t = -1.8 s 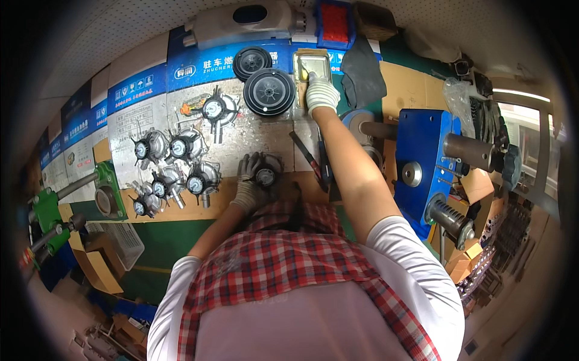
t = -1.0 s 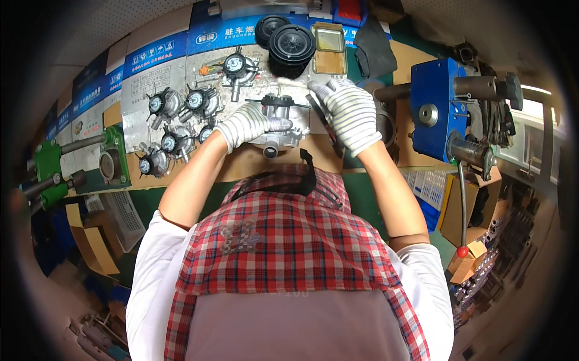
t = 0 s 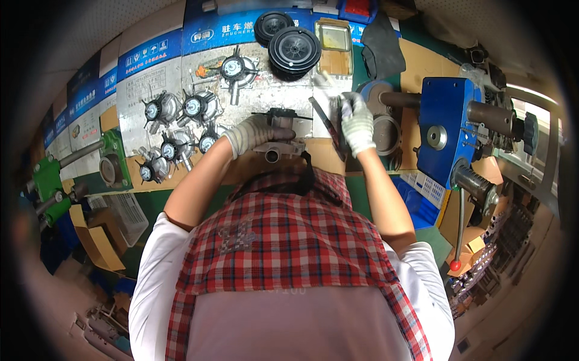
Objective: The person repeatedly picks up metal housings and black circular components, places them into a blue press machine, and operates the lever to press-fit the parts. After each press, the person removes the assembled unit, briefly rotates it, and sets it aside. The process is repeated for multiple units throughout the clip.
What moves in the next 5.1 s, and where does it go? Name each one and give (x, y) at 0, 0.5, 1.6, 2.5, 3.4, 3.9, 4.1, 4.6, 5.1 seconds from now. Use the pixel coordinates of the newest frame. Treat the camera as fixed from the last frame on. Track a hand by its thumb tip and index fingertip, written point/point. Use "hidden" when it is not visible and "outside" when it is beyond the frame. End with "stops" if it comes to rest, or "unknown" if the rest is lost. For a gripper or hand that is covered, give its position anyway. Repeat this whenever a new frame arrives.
white brush: (326, 88) (337, 50) (339, 65) stops
metal motor housing: (281, 134) (235, 138) (279, 119) (380, 159) (382, 131) (386, 141) (385, 140) (387, 140) (381, 151)
black circular impeller: (295, 49) (295, 49) (325, 160) (396, 145) (393, 121) (398, 132) (398, 131) (398, 131) (392, 136)
press lever with red knob: (460, 226) (460, 226) (460, 226) (460, 226) (460, 226) (450, 210) (433, 180) (429, 170) (413, 143)
left hand: (289, 136)/(286, 132) (229, 134)/(252, 126) (307, 135)/(303, 105) (387, 151)/(380, 127) (395, 144)/(395, 104) (401, 141)/(397, 106) (400, 141)/(397, 104) (399, 143)/(394, 105) (384, 137)/(364, 110)
right hand: (343, 101)/(346, 96) (339, 57)/(349, 61) (348, 141)/(345, 120) (414, 137)/(420, 117) (393, 111)/(395, 107) (439, 224)/(445, 209) (420, 194)/(422, 192) (417, 184)/(415, 182) (400, 155)/(404, 152)

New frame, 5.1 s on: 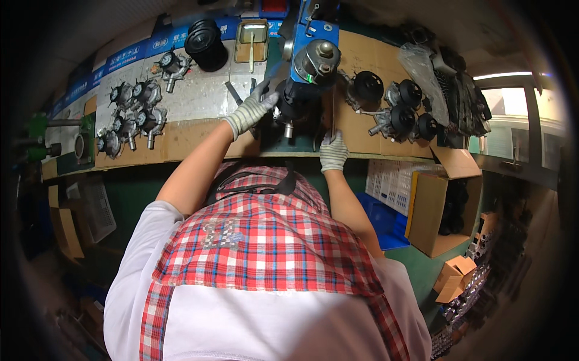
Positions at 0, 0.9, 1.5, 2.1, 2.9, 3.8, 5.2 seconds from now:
white brush: (252, 52) (252, 52) (252, 52) (252, 52) (252, 52) (258, 45) (212, 80)
metal motor housing: (289, 118) (270, 137) (252, 131) (287, 135) hidden hidden hidden
metal motor housing: (150, 121) (150, 121) (150, 121) (150, 121) (152, 116) (179, 131) (193, 109)
black circular impeller: (294, 97) (279, 118) (255, 176) (293, 162) hidden hidden hidden
press lever with red knob: (334, 113) (369, 149) stops
left hand: (280, 95)/(270, 83) (276, 113)/(264, 107) (242, 146)/(252, 147) (268, 149)/(278, 158) (160, 121)/(145, 106) (182, 152)/(178, 123) (201, 114)/(198, 111)
right hand: (326, 133)/(334, 131) (317, 143)/(314, 135) (260, 179)/(260, 153) (296, 163)/(305, 144) (339, 159)/(337, 165) (258, 55)/(267, 57) (222, 74)/(224, 80)

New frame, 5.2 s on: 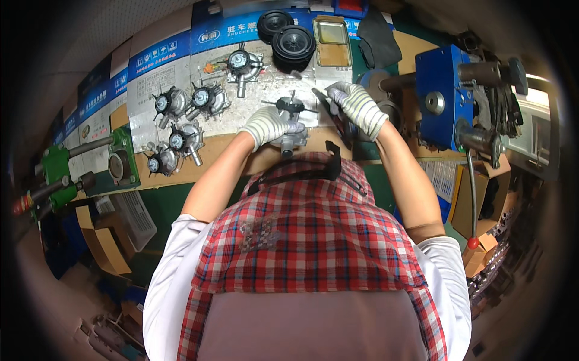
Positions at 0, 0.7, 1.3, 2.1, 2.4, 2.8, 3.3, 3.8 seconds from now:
white brush: (316, 95) (329, 72) (337, 58) stops
metal motor housing: (290, 125) (243, 115) (298, 124) (402, 173) (419, 155) (404, 143) (414, 151) (413, 158)
black circular impeller: (293, 43) (291, 45) (330, 111) (389, 121) (394, 115) (382, 110) (391, 106) (394, 108)
press lever with red knob: (474, 194) (474, 194) (474, 194) (474, 194) (474, 194) (474, 194) (474, 194) (451, 166)
left hand: (299, 129)/(285, 122) (245, 121)/(256, 120) (296, 116)/(284, 88) (377, 148)/(365, 134) (390, 119)/(387, 99) (375, 130)/(376, 93) (393, 123)/(388, 87) (395, 120)/(390, 84)
right hand: (331, 90)/(326, 94) (291, 58)/(301, 37) (363, 90)/(345, 77) (405, 111)/(397, 105) (412, 103)/(414, 88) (391, 108)/(401, 91) (402, 101)/(404, 94) (439, 191)/(444, 178)

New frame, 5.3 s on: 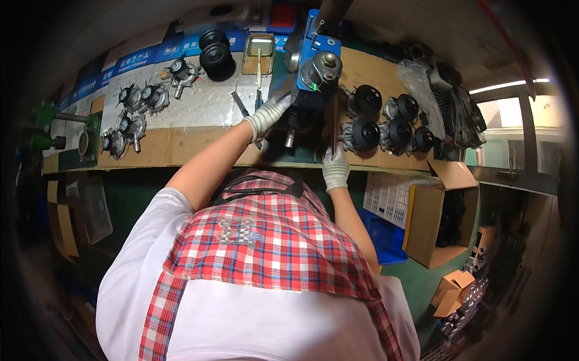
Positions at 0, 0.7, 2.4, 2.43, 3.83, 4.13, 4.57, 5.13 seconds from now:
white brush: (259, 68) (259, 68) (259, 68) (259, 68) (252, 95) (238, 103) (217, 98) (214, 100)
metal motor housing: (293, 125) (246, 137) (135, 53) (137, 51) (158, 51) stops
metal motor housing: (183, 72) (183, 72) (183, 72) (183, 72) (199, 123) (206, 126) (208, 121) (195, 121)
black circular impeller: (303, 106) (249, 116) (145, 54) (147, 53) (151, 43) stops
press lever with red knob: (335, 126) (366, 150) stops
left hand: (293, 99)/(287, 96) (243, 106)/(238, 107) (137, 51)/(150, 49) (141, 50)/(152, 46) (204, 134)/(202, 109) (206, 150)/(195, 115) (213, 124)/(210, 122) (202, 126)/(203, 122)
right hand: (328, 149)/(335, 144) (267, 121)/(284, 119) (200, 88)/(202, 65) (202, 88)/(205, 66) (248, 103)/(257, 103) (233, 116)/(236, 118) (224, 109)/(229, 102) (224, 101)/(224, 97)

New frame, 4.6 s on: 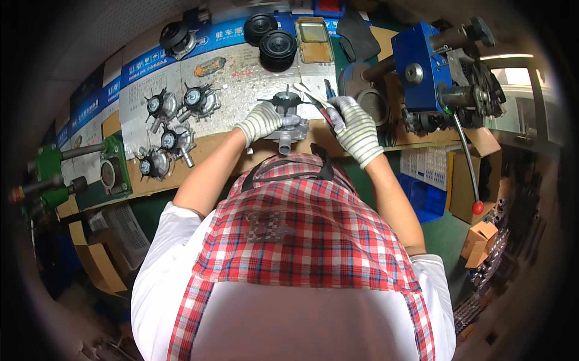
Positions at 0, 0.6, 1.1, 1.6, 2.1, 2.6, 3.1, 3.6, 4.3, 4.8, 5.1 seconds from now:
white brush: (313, 97) (306, 98) (323, 49) (322, 51) stops
metal motor housing: (288, 119) (284, 124) (255, 126) (227, 127) (252, 92) (290, 86) (344, 142) (369, 117) (372, 107) stops
black circular impeller: (278, 46) (278, 46) (278, 46) (276, 47) (305, 39) (340, 102) (358, 115) (374, 102) (379, 95) (381, 92) (382, 91)
press lever with red knob: (469, 158) (469, 158) (469, 158) (469, 158) (469, 158) (469, 158) (469, 158) (469, 158) (469, 158) (452, 146) (425, 129)
left hand: (296, 122)/(284, 118) (295, 128)/(286, 122) (261, 116)/(261, 112) (228, 117)/(233, 115) (268, 95)/(252, 80) (317, 99)/(305, 76) (350, 144)/(336, 130) (374, 110)/(372, 94) (379, 110)/(373, 75) (380, 105)/(372, 72) (380, 104)/(373, 71)
right hand: (330, 111)/(330, 102) (325, 101)/(318, 95) (323, 54)/(328, 59) (281, 52)/(289, 35) (320, 33)/(317, 23) (354, 79)/(345, 75) (366, 106)/(363, 102) (379, 100)/(389, 85) (389, 86)/(393, 72) (446, 168)/(447, 153) (418, 151)/(419, 148)

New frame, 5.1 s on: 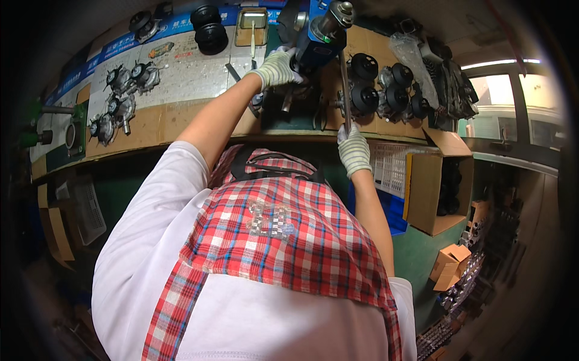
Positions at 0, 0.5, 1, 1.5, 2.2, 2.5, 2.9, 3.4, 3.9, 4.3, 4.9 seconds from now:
metal motor housing: (292, 84) (291, 86) (288, 91) (289, 91) (238, 52) (218, 37) (182, 41) (153, 58) (144, 62) (138, 66) (167, 51)
black circular impeller: (301, 66) (297, 70) (296, 78) (295, 79) (245, 75) (230, 81) (198, 83) (183, 83) (171, 91) (162, 96) (174, 41)
press lever with red knob: (346, 99) (342, 98) (332, 94) (337, 99) (380, 102) stops
left hand: (301, 80)/(297, 50) (298, 83)/(295, 55) (294, 90)/(286, 59) (293, 66)/(285, 67) (239, 74)/(227, 61) (190, 67)/(198, 56) (171, 55)/(185, 52) (153, 65)/(165, 60) (138, 73)/(149, 59) (132, 74)/(146, 63) (149, 78)/(137, 66)
right hand: (341, 127)/(348, 128) (339, 124)/(345, 127) (325, 114)/(332, 109) (331, 126)/(337, 127) (245, 69)/(259, 67) (221, 82)/(240, 55) (197, 85)/(191, 61) (167, 89)/(148, 84) (176, 61)/(199, 37) (153, 93)/(141, 65) (166, 32)/(184, 32)

